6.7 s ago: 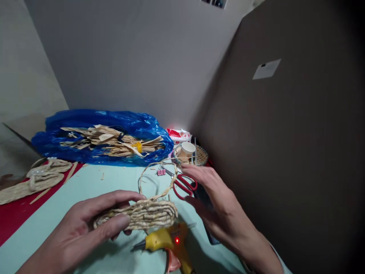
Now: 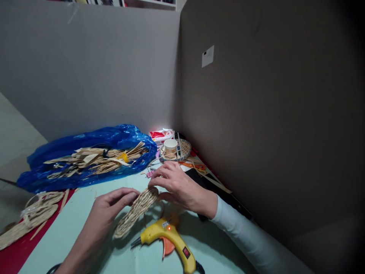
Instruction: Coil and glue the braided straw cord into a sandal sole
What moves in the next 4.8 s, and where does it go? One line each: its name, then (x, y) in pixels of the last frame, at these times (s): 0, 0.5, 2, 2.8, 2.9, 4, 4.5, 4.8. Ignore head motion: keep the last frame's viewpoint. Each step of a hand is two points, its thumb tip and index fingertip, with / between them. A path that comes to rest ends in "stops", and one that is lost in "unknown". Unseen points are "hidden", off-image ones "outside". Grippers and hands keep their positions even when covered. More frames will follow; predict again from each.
coiled straw sandal sole with braided cord: (136, 212) (134, 222) (137, 234) (138, 223) (138, 224) (135, 236) (136, 238) (132, 234)
left hand: (140, 195)/(139, 196) (143, 200)/(149, 191) (145, 206)/(152, 193) (144, 209)/(153, 194) (145, 210)/(153, 194) (144, 207)/(147, 189) (144, 208)/(148, 189) (140, 206)/(148, 189)
right hand: (153, 196)/(150, 189) (151, 202)/(143, 194) (150, 211)/(141, 205) (154, 206)/(146, 194) (154, 207)/(146, 193) (152, 212)/(140, 199) (151, 210)/(142, 204) (153, 203)/(137, 198)

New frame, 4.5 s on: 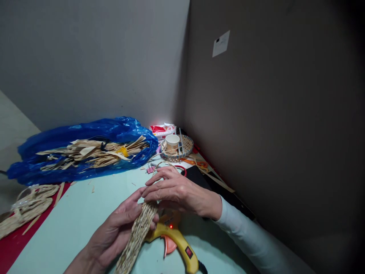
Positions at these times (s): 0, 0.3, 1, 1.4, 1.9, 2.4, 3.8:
coiled straw sandal sole with braided cord: (137, 237) (133, 234) (128, 237) (127, 227) (130, 234) (137, 230) (126, 242)
left hand: (147, 207)/(149, 185) (142, 204)/(149, 185) (141, 205)/(147, 193) (133, 196)/(137, 190) (139, 202)/(142, 196) (143, 204)/(145, 200) (140, 200)/(137, 198)
right hand: (153, 209)/(144, 203) (156, 202)/(139, 196) (170, 160)/(171, 160) (159, 176)/(163, 184) (147, 190)/(151, 195) (142, 195)/(147, 199) (144, 202)/(143, 204)

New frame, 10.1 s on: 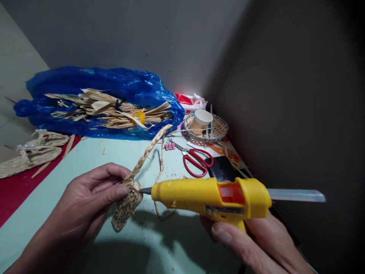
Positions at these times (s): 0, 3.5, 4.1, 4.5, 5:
coiled straw sandal sole with braided cord: (127, 205) (122, 212) (105, 196) (102, 206) (130, 231)
yellow hot glue gun: hidden (209, 212) (181, 201) (169, 228) (150, 235)
left hand: (138, 183)/(128, 180) (137, 181)/(130, 175) (118, 163)/(106, 156) (123, 168)/(116, 153) (152, 194)/(151, 182)

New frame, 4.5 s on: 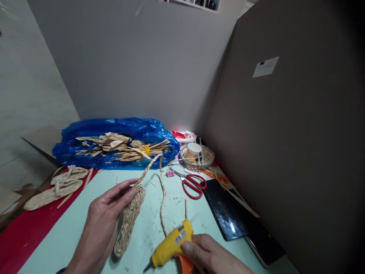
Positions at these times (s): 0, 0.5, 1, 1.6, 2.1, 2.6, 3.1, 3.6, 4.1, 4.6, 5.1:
coiled straw sandal sole with braided cord: (129, 218) (150, 233) (152, 229) (153, 225) (152, 224) (149, 225) (149, 226) (149, 227) (146, 230) (147, 229) (152, 230)
yellow hot glue gun: (176, 244) (164, 247) stops
left hand: (144, 188)/(136, 180) (163, 207)/(160, 202) (159, 206)/(155, 204) (159, 205)/(154, 202) (154, 203)/(148, 199) (152, 203)/(146, 198) (151, 201)/(146, 199) (153, 200)/(145, 199) (149, 200)/(143, 197) (154, 199)/(145, 196) (156, 197)/(148, 192)
right hand: (182, 241)/(187, 262) (177, 198)/(170, 190) (183, 198)/(175, 207) (179, 208)/(174, 223) (174, 212)/(168, 227) (171, 213)/(163, 229) (169, 217)/(162, 222) (168, 218)/(159, 214) (164, 217)/(157, 223) (165, 215)/(155, 223) (172, 215)/(158, 206)

